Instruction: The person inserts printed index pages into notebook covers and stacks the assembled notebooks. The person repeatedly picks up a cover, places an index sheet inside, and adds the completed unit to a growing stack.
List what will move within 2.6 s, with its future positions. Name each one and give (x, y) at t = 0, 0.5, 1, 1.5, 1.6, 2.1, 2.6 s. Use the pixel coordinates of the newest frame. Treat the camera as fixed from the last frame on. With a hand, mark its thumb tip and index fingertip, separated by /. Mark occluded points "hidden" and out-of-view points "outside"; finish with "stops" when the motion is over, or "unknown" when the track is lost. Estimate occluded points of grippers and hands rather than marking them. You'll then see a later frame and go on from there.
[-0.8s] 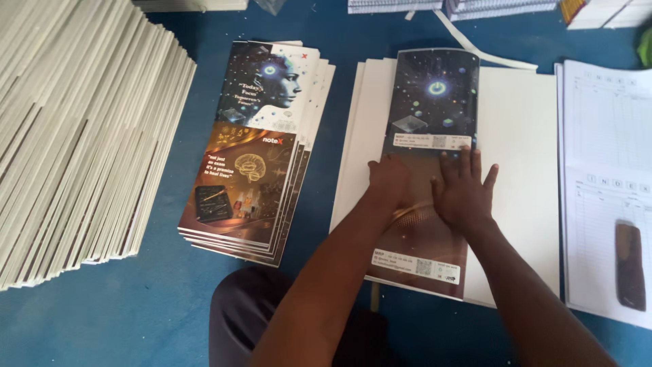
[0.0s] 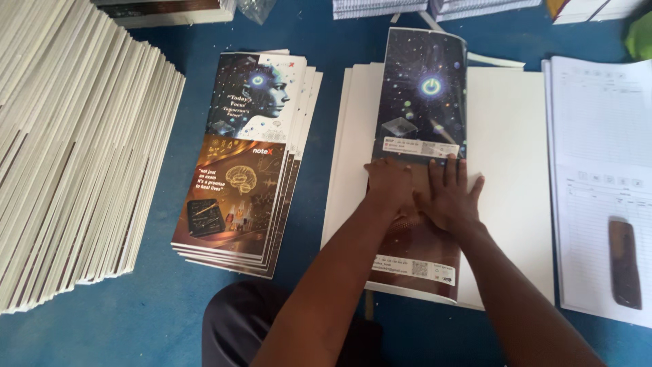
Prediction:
flat brown creasing tool: (624, 262) (624, 262) (624, 262) (620, 256) (620, 254) (484, 196) (468, 177)
left hand: (410, 206)/(405, 169) (409, 223)/(405, 165) stops
right hand: (414, 193)/(435, 161) (460, 190)/(459, 168) (582, 236)/(594, 207) (612, 267)/(634, 263) (612, 266)/(640, 265) (495, 201)/(483, 178) (474, 192)/(470, 167)

